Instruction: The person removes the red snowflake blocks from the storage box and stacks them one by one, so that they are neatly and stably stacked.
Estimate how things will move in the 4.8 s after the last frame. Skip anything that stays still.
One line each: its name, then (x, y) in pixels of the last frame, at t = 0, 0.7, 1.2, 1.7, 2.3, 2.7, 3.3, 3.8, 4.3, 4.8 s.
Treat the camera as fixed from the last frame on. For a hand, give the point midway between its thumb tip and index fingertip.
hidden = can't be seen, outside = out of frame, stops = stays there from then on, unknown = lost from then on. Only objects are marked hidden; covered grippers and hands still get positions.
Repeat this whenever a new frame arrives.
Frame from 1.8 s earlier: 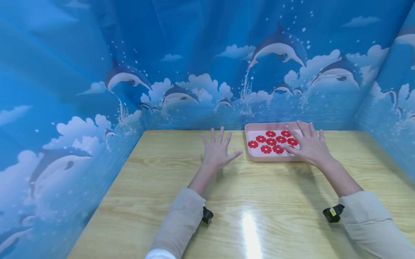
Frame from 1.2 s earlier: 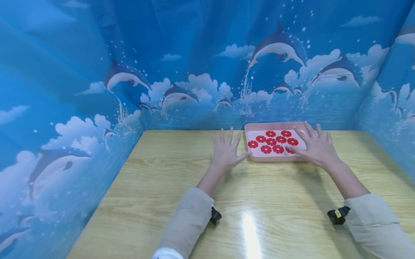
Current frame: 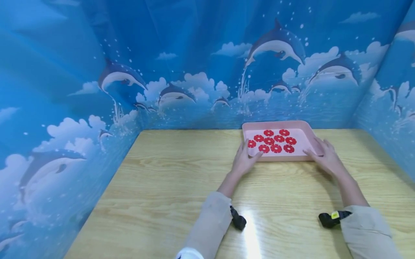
pink storage tray: (280, 141) (280, 141) (278, 142) (274, 147) (269, 152) (267, 156) (262, 159) (256, 163) (252, 165) (249, 167)
left hand: (254, 144) (252, 146) (250, 148) (244, 153) (239, 157) (235, 160) (230, 164) (222, 168) (218, 170) (214, 172)

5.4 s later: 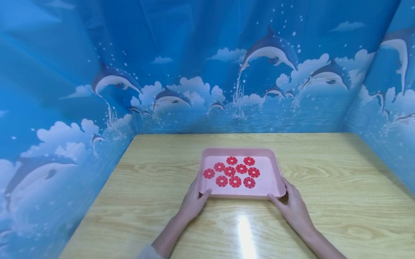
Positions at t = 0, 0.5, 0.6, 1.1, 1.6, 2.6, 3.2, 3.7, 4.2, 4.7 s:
pink storage tray: (241, 173) (237, 174) (236, 175) (232, 177) stops
red snowflake block: (254, 173) (254, 173) (254, 173) (254, 173) (254, 173) (254, 173) (254, 173) (244, 173) (244, 172) (253, 166)
left hand: (204, 179) (201, 180) (200, 181) (194, 184) (192, 177) (191, 166) stops
right hand: (276, 186) (273, 188) (272, 189) (268, 194) (270, 188) (248, 175) (247, 178) (246, 177) (247, 175) (257, 170)

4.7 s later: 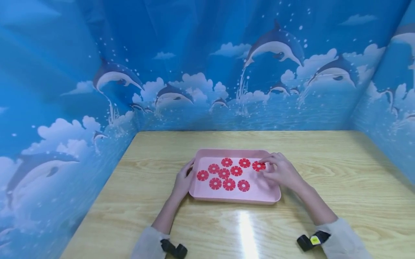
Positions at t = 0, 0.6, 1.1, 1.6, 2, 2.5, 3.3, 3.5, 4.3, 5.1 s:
red snowflake block: (259, 166) (279, 164) (291, 168) (290, 173) stops
right hand: (261, 169) (281, 166) (293, 170) (292, 174) (291, 176) (291, 177) (275, 165) (264, 163) (244, 163) (245, 164)

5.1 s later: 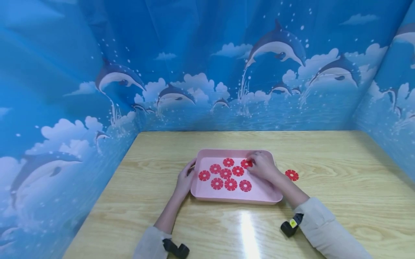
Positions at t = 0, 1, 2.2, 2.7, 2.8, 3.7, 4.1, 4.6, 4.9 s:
red snowflake block: (246, 164) (256, 160) (287, 160) (293, 168) (293, 168) (293, 174) stops
right hand: (246, 164) (255, 161) (289, 163) (295, 170) (296, 171) (295, 175) stops

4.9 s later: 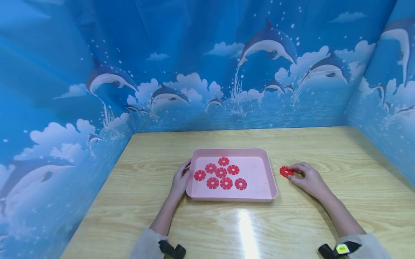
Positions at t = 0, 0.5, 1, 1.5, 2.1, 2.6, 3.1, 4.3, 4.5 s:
red snowflake block: (233, 170) (233, 170) (233, 170) (233, 170) (233, 170) (233, 169) (234, 170) (242, 163) (247, 162)
right hand: (289, 173) (289, 172) (270, 165) (240, 165) (232, 169) (233, 171) (233, 170) (242, 164) (248, 163)

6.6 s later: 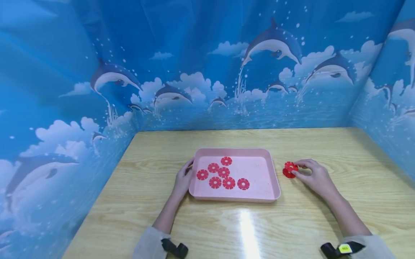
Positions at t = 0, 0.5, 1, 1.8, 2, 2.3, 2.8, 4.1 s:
right hand: (294, 168) (293, 172) (292, 173) (293, 172) (293, 172) (292, 173) (292, 172) (243, 174)

